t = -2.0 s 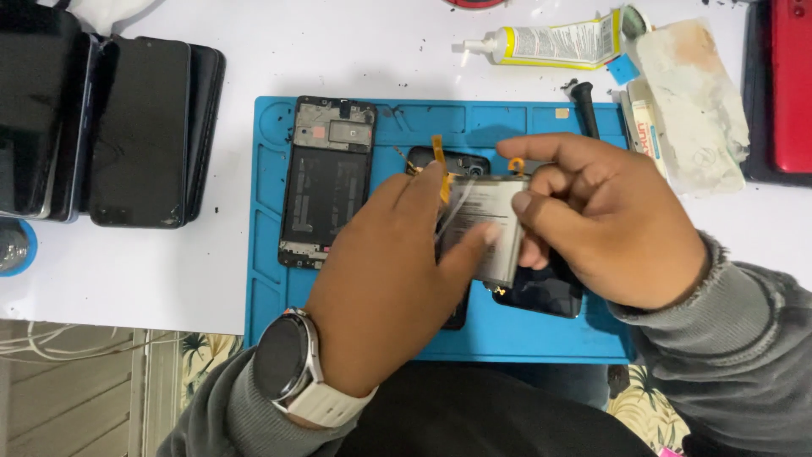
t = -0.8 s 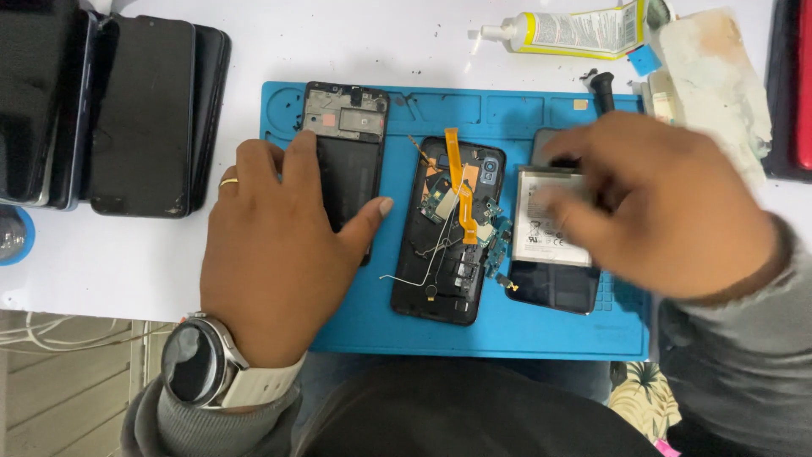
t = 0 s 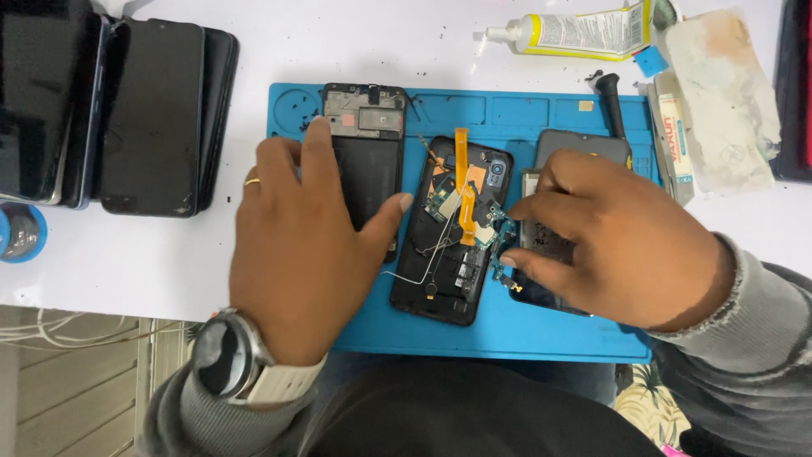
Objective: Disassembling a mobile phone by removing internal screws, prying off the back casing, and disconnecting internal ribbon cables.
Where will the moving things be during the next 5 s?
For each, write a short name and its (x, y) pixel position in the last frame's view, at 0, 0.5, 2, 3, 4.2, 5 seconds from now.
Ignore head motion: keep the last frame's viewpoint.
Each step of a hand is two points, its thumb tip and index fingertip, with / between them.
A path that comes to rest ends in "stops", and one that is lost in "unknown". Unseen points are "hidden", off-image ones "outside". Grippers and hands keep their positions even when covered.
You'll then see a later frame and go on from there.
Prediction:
small teal charging board: (502, 241) (513, 245) (458, 57) (501, 138) (492, 105) (516, 143)
white coaxial antenna cable: (434, 255) (434, 255) (440, 211) (645, 159) (622, 107) (638, 126)
left hand: (400, 198)/(318, 122) outside (449, 42)/(446, 73) (497, 150)/(519, 140) (482, 72)/(496, 112) (504, 134)/(505, 154)
right hand: (514, 267)/(515, 214) (529, 257)/(544, 248) (501, 159)/(485, 165) (717, 135)/(716, 126) (636, 107)/(624, 116) (650, 136)/(654, 112)

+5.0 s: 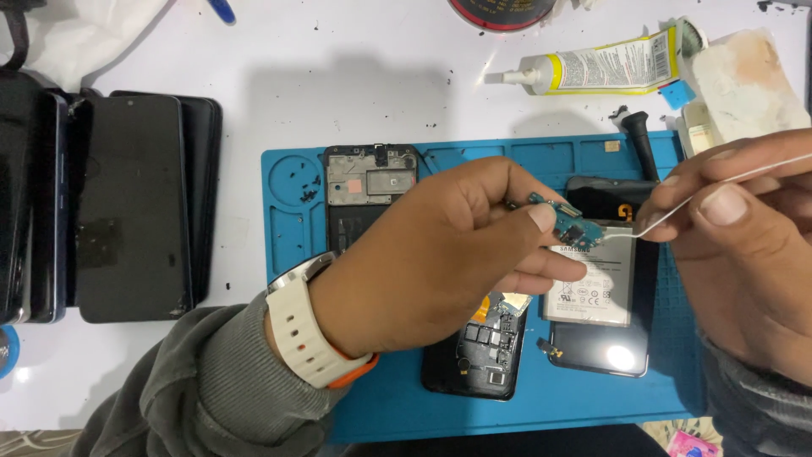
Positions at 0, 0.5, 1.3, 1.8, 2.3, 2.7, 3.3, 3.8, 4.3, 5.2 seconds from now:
small teal charging board: (567, 225) (566, 227) (597, 241) (588, 245) stops
white coaxial antenna cable: (702, 192) (693, 191) (704, 191) (707, 149) (703, 147) (703, 147) (704, 149) stops
left hand: (551, 213)/(551, 230) (559, 235)/(583, 217) (583, 230)/(602, 226) (562, 219)/(601, 229) (550, 244)/(601, 232) (561, 248)/(601, 234) (558, 246)/(602, 232) (560, 242)/(600, 232) (567, 246)/(601, 232) (559, 244)/(597, 230)
right hand: (712, 199)/(712, 168) (695, 195)/(693, 173) (637, 222)/(634, 218) (641, 214)/(633, 215) (646, 221)/(633, 215) (631, 220)/(627, 221) (624, 221)/(623, 221) (626, 219)/(620, 216) (625, 219)/(624, 223) (622, 218)/(619, 218)

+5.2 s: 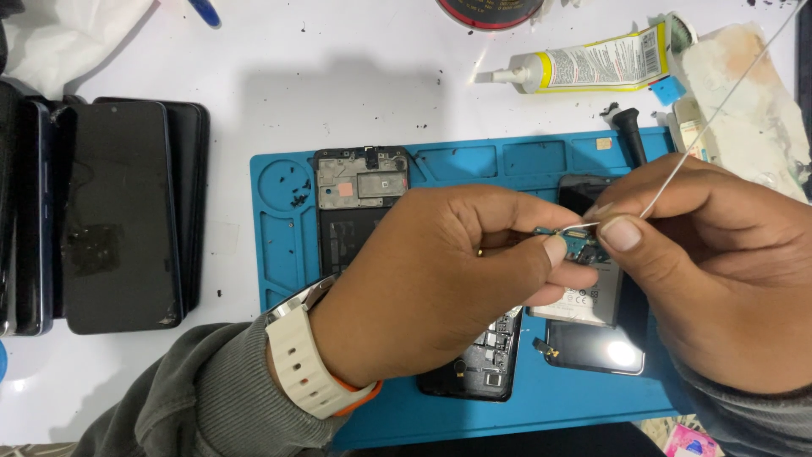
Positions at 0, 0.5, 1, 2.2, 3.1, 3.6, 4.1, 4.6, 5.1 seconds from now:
small teal charging board: (574, 244) (574, 244) (572, 238) (567, 209) (499, 149) (503, 144) (530, 192) (546, 213) (552, 227)
white coaxial antenna cable: (694, 143) (692, 142) (693, 144) (621, 168) (547, 116) (552, 109) (602, 138) (582, 129) (574, 143)
blue coaxial antenna cable: hidden hidden hidden hidden hidden hidden (615, 281) (619, 300) (642, 357)
left hand: (545, 244)/(584, 229) (543, 239)/(586, 231) (558, 235)/(588, 222) (538, 205)/(565, 186) (482, 148)/(498, 124) (486, 149)/(500, 117) (539, 200)/(548, 155) (562, 227)/(563, 168) (553, 232)/(565, 193)
right hand: (610, 216)/(606, 216) (607, 217)/(606, 218) (611, 210)/(613, 210) (637, 196)/(615, 172) (468, 307)/(465, 332) (621, 312)/(632, 297) (601, 235)/(591, 213) (593, 236)/(588, 220) (595, 277)/(577, 270)

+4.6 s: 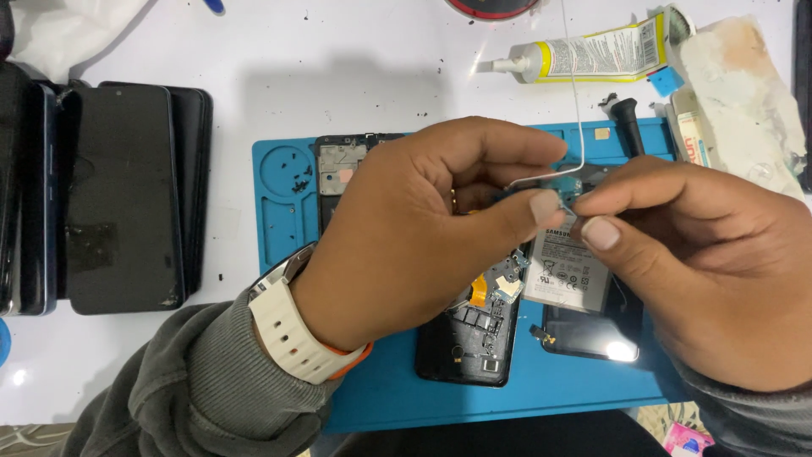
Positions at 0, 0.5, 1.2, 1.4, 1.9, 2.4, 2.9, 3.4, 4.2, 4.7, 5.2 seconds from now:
small teal charging board: (542, 192) (547, 206) (533, 215) (532, 214) (531, 223) (529, 227) (528, 228) (529, 228) (526, 226) stops
white coaxial antenna cable: (577, 108) (570, 123) (602, 127) (600, 129) (611, 138) (613, 140) (618, 143) (619, 144) (620, 141) (621, 144) (627, 149)
blue coaxial antenna cable: (613, 282) (634, 334) (700, 150) (696, 157) (693, 163) (688, 170) (689, 176) (690, 176) (692, 176) (692, 180) (687, 191)
left hand: (556, 202)/(558, 149) (547, 208)/(561, 174) (544, 233)/(578, 169) (549, 233)/(578, 173) (548, 239)/(579, 180) (553, 240)/(573, 179) (550, 240)/(574, 183) (554, 240)/(572, 184) (550, 238)/(570, 183) (552, 240)/(572, 184) (552, 236)/(571, 176)
right hand: (588, 219)/(583, 203) (590, 258)/(571, 250) (635, 202)/(652, 151) (633, 202)/(658, 135) (626, 202)/(670, 141) (620, 206)/(663, 142) (622, 207)/(663, 154) (620, 206)/(661, 152) (617, 208)/(653, 155) (618, 204)/(659, 159) (614, 218)/(662, 160)

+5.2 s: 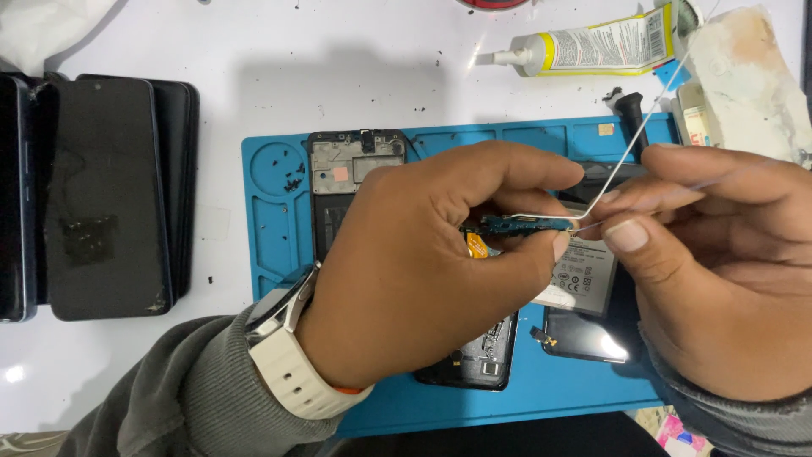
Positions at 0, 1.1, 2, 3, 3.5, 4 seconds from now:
small teal charging board: (523, 225) (522, 223) (524, 221) (545, 227) stops
white coaxial antenna cable: (632, 145) (639, 155) (629, 156) (574, 141) stops
blue coaxial antenna cable: (695, 189) (693, 213) (681, 226) (555, 128) stops
orange ribbon cable: (476, 245) (476, 245) (476, 245) (476, 245) (474, 267) (480, 265)
left hand: (553, 238)/(574, 173) (535, 230)/(586, 160) (549, 236)/(570, 137) (435, 154)/(419, 143) (465, 184)/(423, 209) (487, 203)/(447, 214)
right hand: (617, 216)/(668, 156) (608, 224)/(670, 152) (577, 232)/(633, 132) (507, 307)/(500, 255) (518, 297)/(523, 254) (522, 300)/(518, 264)

